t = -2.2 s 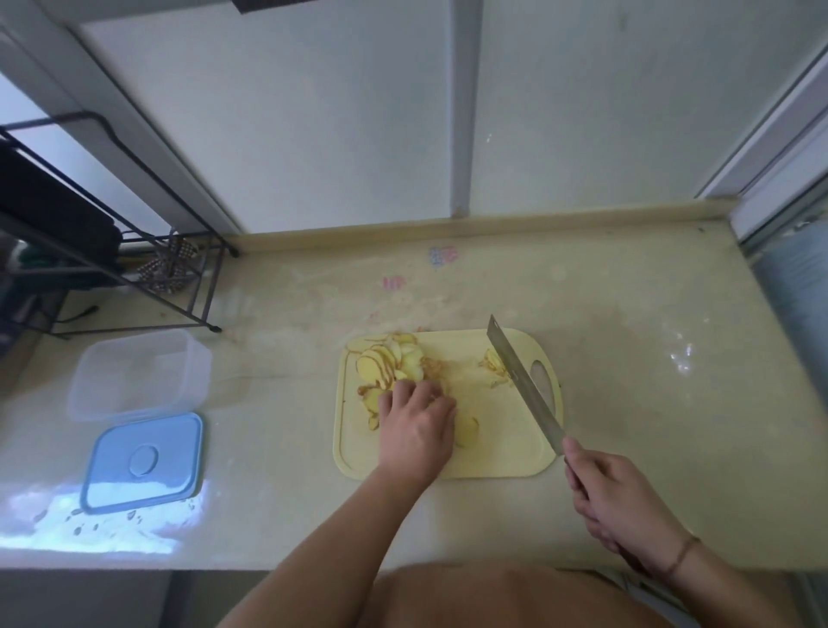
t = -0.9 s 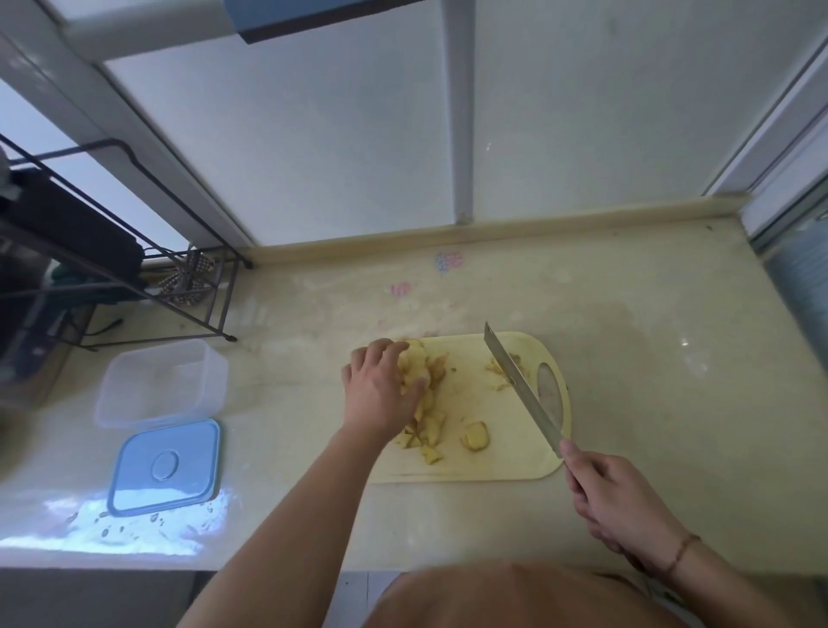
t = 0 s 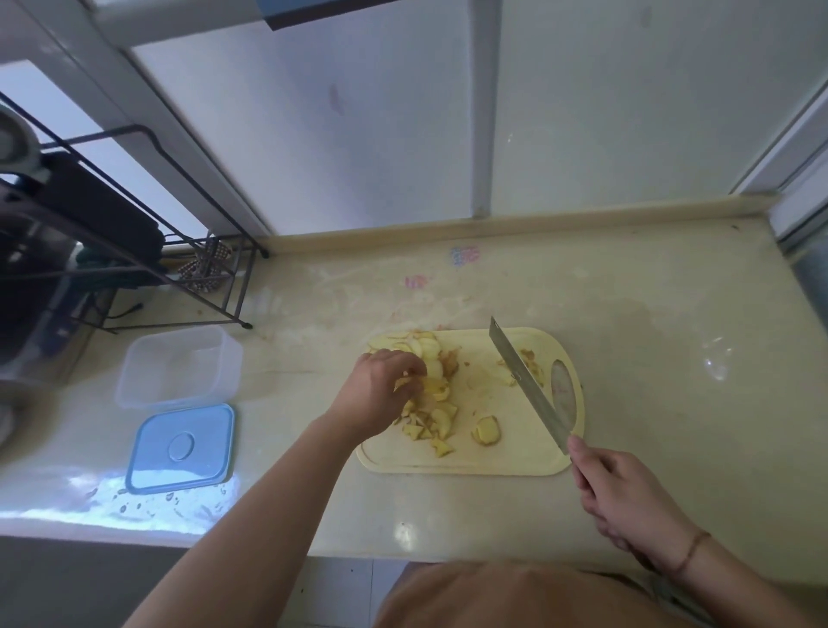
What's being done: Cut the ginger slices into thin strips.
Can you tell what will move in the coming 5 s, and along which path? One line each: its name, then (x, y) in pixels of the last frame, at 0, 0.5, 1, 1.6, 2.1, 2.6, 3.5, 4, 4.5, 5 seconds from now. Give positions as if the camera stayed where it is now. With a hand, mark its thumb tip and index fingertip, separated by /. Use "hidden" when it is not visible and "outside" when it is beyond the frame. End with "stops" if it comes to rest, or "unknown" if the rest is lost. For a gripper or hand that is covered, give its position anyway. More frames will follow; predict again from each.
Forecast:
cleaver with wooden handle: (540, 400) (530, 398) (537, 390) (542, 389) (544, 395) (550, 399) (522, 410) (517, 408) (525, 405) (526, 400)
oval ginger slice: (404, 381) (396, 358) stops
left hand: (417, 385)/(420, 377) (395, 368)/(388, 345) (451, 404)/(426, 400) (428, 395)/(422, 380) (421, 378)/(408, 358) (457, 414)/(473, 407) (397, 423)/(393, 412) (411, 409)/(408, 407) (449, 437)/(433, 425) (444, 413)/(432, 399)
right hand: (564, 437)/(584, 485) (561, 433)/(581, 478) (569, 426)/(587, 470) (573, 425)/(595, 469) (578, 430)/(601, 473) (583, 435)/(605, 478) (551, 451)/(570, 497) (541, 452)/(556, 498) (550, 440)/(569, 487) (557, 439)/(579, 480)

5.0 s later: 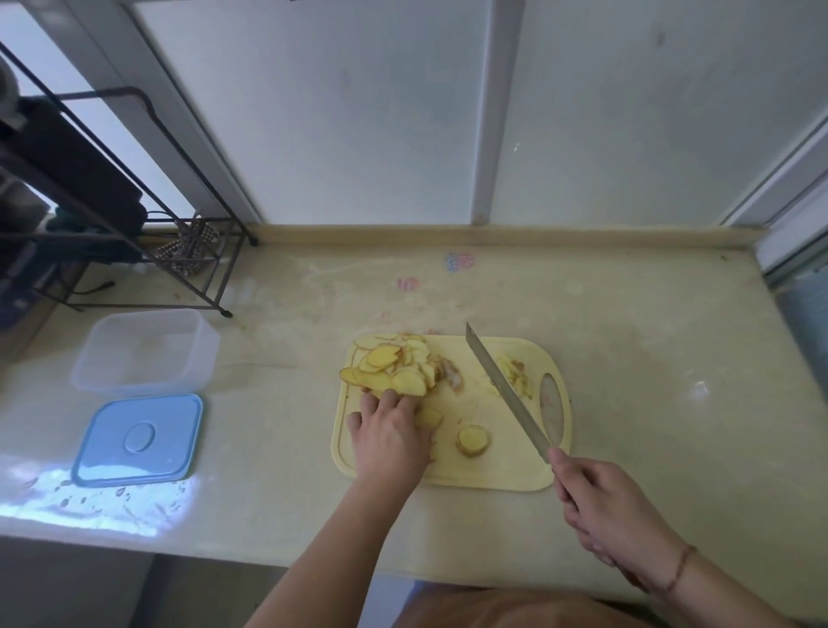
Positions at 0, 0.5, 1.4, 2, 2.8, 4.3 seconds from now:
cleaver with wooden handle: (517, 409) (534, 434) (523, 440) (527, 432) (554, 397) (548, 419)
left hand: (428, 419)/(417, 404) (467, 424)/(466, 421) (471, 461)/(480, 435) (472, 438)/(471, 417) (514, 372)/(514, 375) (468, 443)/(477, 423)
right hand: (549, 451)/(567, 496) (564, 484)/(584, 530) (551, 482)/(560, 544) (564, 467)/(572, 527) (594, 435)/(588, 502) (582, 453)/(586, 516)

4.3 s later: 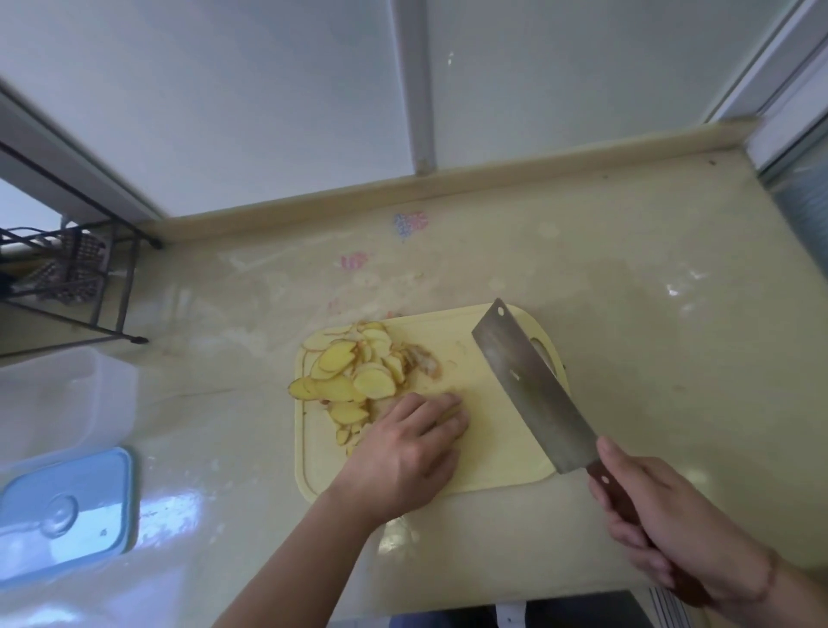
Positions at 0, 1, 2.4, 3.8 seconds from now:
cleaver with wooden handle: (543, 404) (507, 428) (501, 427) (492, 413)
left hand: (455, 441)/(462, 415) (469, 414)/(470, 402) stops
right hand: (593, 446)/(606, 512) (551, 473)/(583, 538) (556, 471)/(576, 536) (540, 452)/(560, 524)

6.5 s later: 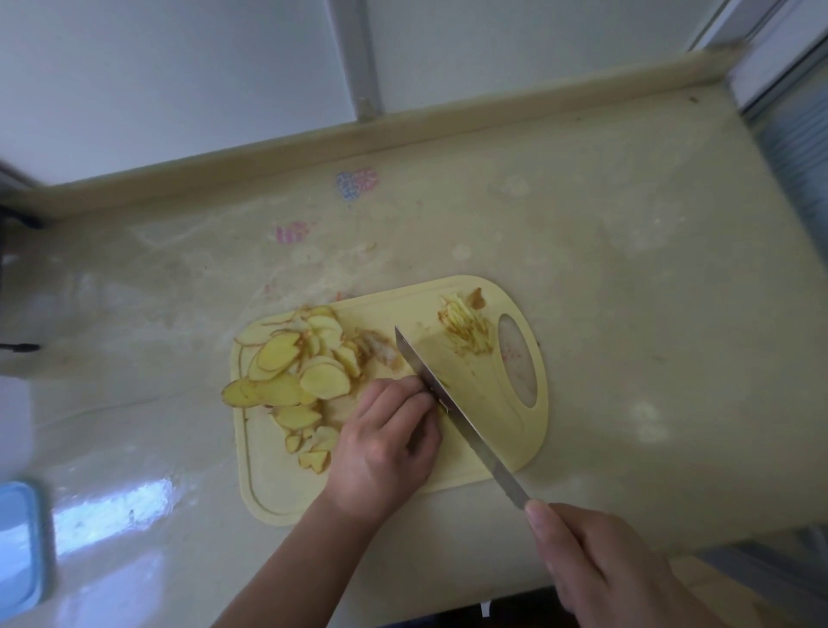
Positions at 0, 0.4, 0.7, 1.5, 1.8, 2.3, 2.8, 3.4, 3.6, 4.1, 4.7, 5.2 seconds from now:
cleaver with wooden handle: hidden (475, 434) (485, 414) (465, 427) (466, 430) (457, 421) (469, 440) (475, 453) (471, 449) (476, 445) (460, 437) (476, 461)

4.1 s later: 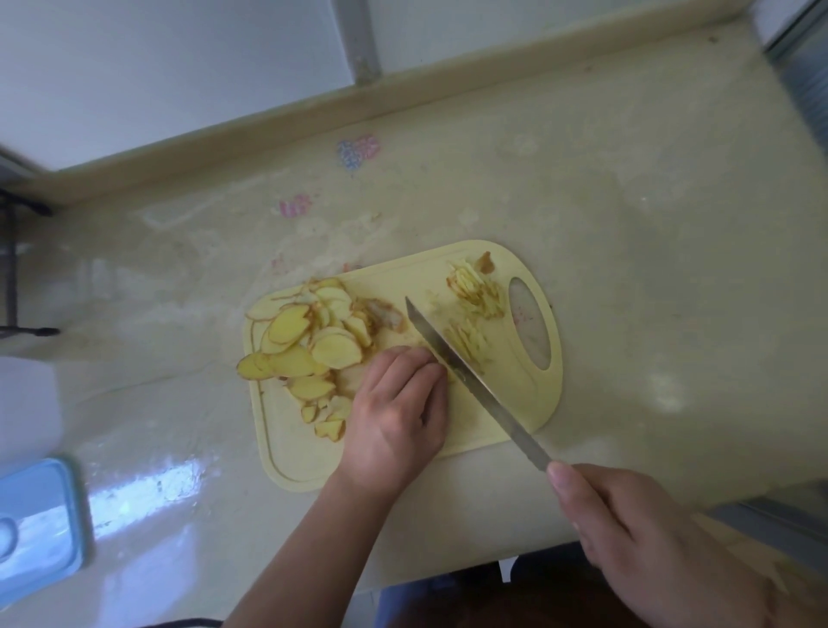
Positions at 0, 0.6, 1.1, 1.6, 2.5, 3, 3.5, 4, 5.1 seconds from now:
cleaver with wooden handle: (490, 404) (474, 397) (490, 419) (484, 411) (487, 424) (473, 409) (477, 417) (477, 391) (470, 404)
left hand: (435, 369)/(436, 366) (434, 368)/(437, 365) (423, 371)/(440, 367) (429, 373)/(437, 377) (422, 376)/(435, 373) (421, 376)/(434, 373) (422, 356)/(430, 354) (418, 364)/(427, 354) (420, 374)/(432, 367)
right hand: (563, 467)/(580, 507) (542, 437)/(553, 510) (583, 512)/(550, 529) (555, 483)/(585, 542) (563, 496)/(566, 544) (544, 455)/(560, 534) (539, 479)/(559, 549) (535, 455)/(562, 507) (533, 474)/(566, 524)

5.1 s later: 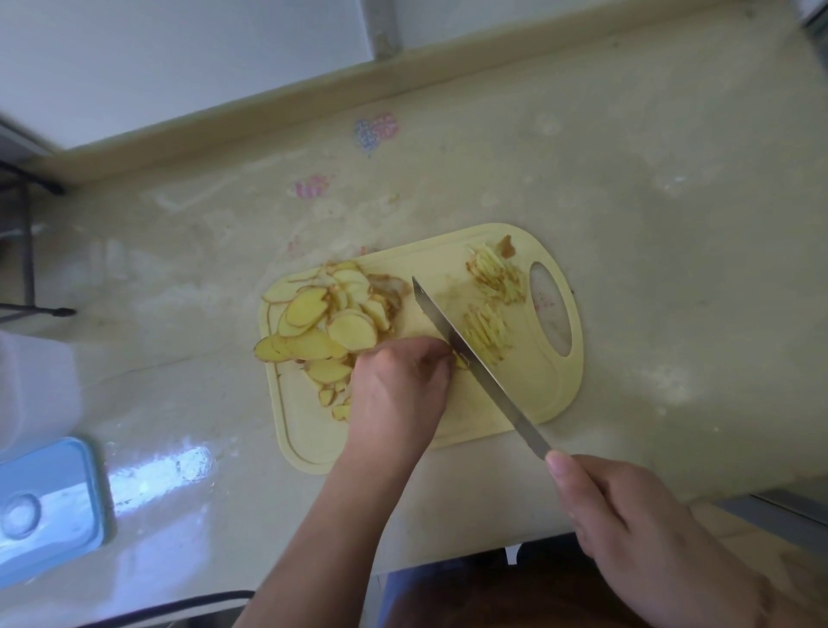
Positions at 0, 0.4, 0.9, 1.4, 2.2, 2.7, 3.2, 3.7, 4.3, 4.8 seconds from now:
cleaver with wooden handle: (493, 388) (490, 389) (490, 384) (488, 388) (493, 364) (494, 372) (485, 386) (478, 354) (556, 418) (536, 339)
small stack of ginger slices: (459, 357) (459, 359) (458, 357) (457, 359) (460, 357) (459, 357) (462, 362) (523, 324) stops
left hand: (438, 360)/(451, 352) (440, 356)/(451, 350) (438, 356)/(448, 347) (433, 357)/(442, 353) (438, 362)/(439, 359) (441, 370)/(440, 361) (435, 372)/(443, 364) (438, 384)/(450, 382) (392, 403)/(412, 388) (389, 375)/(409, 346)
right hand: (563, 459)/(589, 510) (563, 454)/(579, 515) (560, 455)/(585, 510) (555, 457)/(581, 520) (551, 439)/(578, 499) (552, 443)/(581, 504) (543, 457)/(567, 514) (536, 413)/(558, 480) (620, 417)/(684, 477) (602, 351)/(656, 398)

